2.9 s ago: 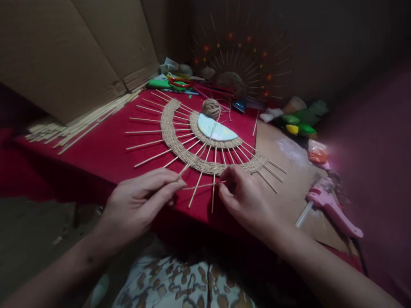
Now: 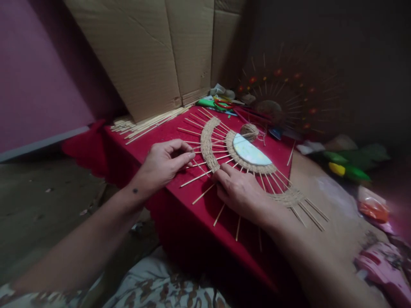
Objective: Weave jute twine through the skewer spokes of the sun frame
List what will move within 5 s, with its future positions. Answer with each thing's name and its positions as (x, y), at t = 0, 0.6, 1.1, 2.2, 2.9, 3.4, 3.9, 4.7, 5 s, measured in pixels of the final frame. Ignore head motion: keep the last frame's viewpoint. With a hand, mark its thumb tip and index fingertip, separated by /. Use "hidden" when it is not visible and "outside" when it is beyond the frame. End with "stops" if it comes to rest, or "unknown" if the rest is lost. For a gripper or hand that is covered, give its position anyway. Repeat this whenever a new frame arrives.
ball of jute twine: (249, 132) (249, 132) (249, 132) (249, 132) (261, 129) (250, 137) (317, 162) (361, 193) (361, 193)
jute twine strand: (201, 168) (191, 189) (197, 167) (199, 157) (202, 154) (198, 152) (295, 114) (201, 150) (200, 153)
left hand: (196, 155)/(194, 155) (179, 185)/(174, 194) (187, 156)/(186, 161) (197, 150)/(193, 153) stops
right hand: (222, 184)/(216, 183) (222, 184)/(216, 182) (221, 184)/(216, 183) (220, 183)/(212, 173) (258, 143)/(249, 138) (279, 123)/(282, 122) (407, 61)/(382, 75) (348, 136)/(337, 133) (237, 171)/(232, 173)

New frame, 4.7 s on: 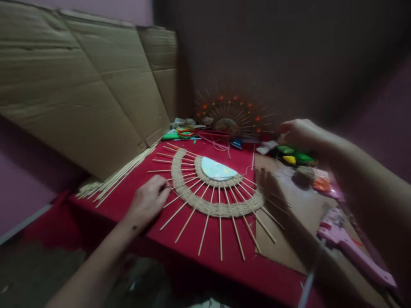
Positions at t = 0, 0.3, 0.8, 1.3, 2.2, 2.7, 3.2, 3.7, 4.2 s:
jute twine strand: (172, 187) (173, 189) (176, 191) (193, 204) (189, 208) (184, 205) (175, 245) (172, 241) (172, 224)
left hand: (168, 187)/(167, 192) (169, 186)/(168, 191) (174, 189)/(171, 195) (190, 202)/(190, 206) (182, 208)/(182, 213) (183, 205)/(185, 208) (162, 239)/(163, 247) (158, 239)/(161, 241) (160, 220)/(160, 223)
right hand: (279, 139)/(272, 137) (206, 196)/(204, 199) (201, 202)/(194, 195) (229, 208)/(215, 199) (210, 203)/(203, 210) (195, 212)/(192, 211) (196, 210)/(195, 211) stops

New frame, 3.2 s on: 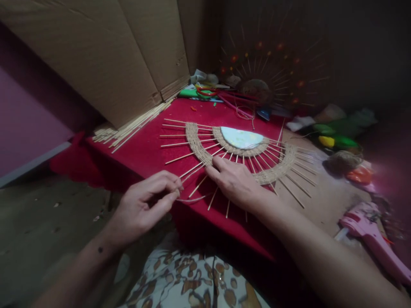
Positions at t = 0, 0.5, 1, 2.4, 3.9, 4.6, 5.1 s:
jute twine strand: (189, 200) (185, 196) (186, 181) (185, 154) (206, 169) (213, 162) (185, 154)
left hand: (177, 192)/(177, 200) (172, 192)/(174, 194) (175, 175)/(174, 178) (175, 145)/(177, 149) (196, 157)/(200, 159) (208, 169)/(207, 171) unknown

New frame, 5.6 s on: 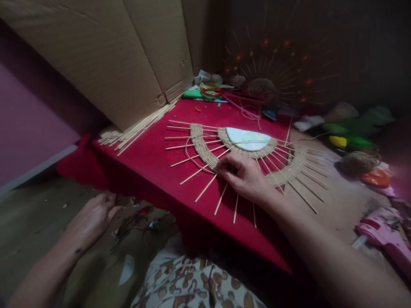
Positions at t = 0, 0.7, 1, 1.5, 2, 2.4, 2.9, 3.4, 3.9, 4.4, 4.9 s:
semicircular skewer sun frame: (244, 153) (249, 156) (250, 155) (248, 155) (245, 153) (242, 153) (241, 155) (242, 155) (238, 149) (237, 148) (233, 146)
jute twine strand: (190, 157) (191, 161) (192, 160) (192, 160) (190, 158) (189, 157) (189, 158) (189, 157) (194, 156) (192, 148) (193, 155)
right hand: (224, 171)/(219, 171) (222, 170)/(218, 172) (221, 169)/(216, 172) (219, 168)/(215, 170) (220, 169)/(216, 172) (222, 171)/(217, 172) (223, 170)/(218, 172) (222, 171)/(216, 168) (225, 167)/(218, 160) (224, 169)/(217, 162) (213, 160)/(210, 163)

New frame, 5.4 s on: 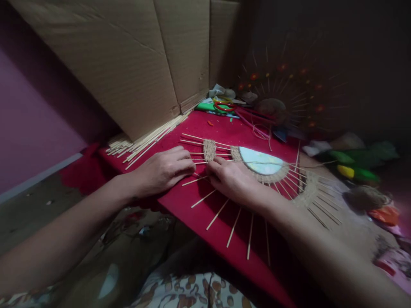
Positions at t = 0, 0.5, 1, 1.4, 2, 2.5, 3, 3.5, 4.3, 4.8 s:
jute twine strand: (200, 176) (191, 189) (198, 173) (207, 160) (197, 158) (193, 155) (186, 156) (187, 155) (204, 121) (203, 124)
left hand: (193, 172)/(193, 174) (180, 186)/(181, 189) (192, 165)/(189, 170) (206, 154)/(203, 155) (192, 150)/(191, 152) (190, 150)/(189, 153) (177, 149)/(175, 154) (175, 147)/(174, 151) (193, 134)/(194, 136) (197, 134)/(198, 138)
right hand: (213, 176)/(208, 175) (214, 176)/(210, 173) (215, 176)/(210, 173) (215, 179)/(209, 172) (214, 178)/(207, 173) (204, 152)/(201, 153) (201, 150)/(196, 152) (203, 151)/(198, 152) (203, 154)/(198, 157) (213, 143)/(206, 140)

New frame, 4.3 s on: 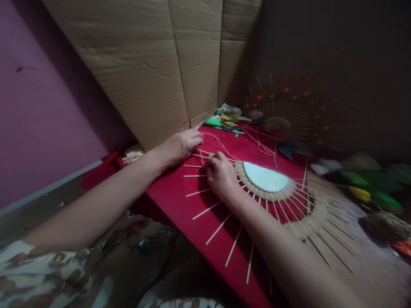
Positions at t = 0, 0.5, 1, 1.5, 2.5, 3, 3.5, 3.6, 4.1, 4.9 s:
jute twine strand: (211, 136) (210, 139) (205, 147) (195, 154) (216, 139) (212, 142) (211, 141) (207, 140) (214, 146) (209, 148)
left hand: (200, 147)/(201, 149) (204, 147)/(204, 151) (199, 145)/(199, 149) (190, 146)/(191, 146) (215, 136)/(217, 138) (205, 151)/(207, 154) (208, 152)/(208, 154) (209, 152)/(208, 155) (209, 154)/(209, 155) (209, 150)/(206, 150)
right hand: (209, 166)/(204, 169) (218, 156)/(212, 153) (211, 152)/(208, 152) (211, 151)/(208, 152) (214, 151)/(207, 147) (218, 148)/(207, 138) (218, 149)/(209, 131) (219, 149)/(211, 131) (211, 153)/(207, 153) (212, 153)/(207, 153)

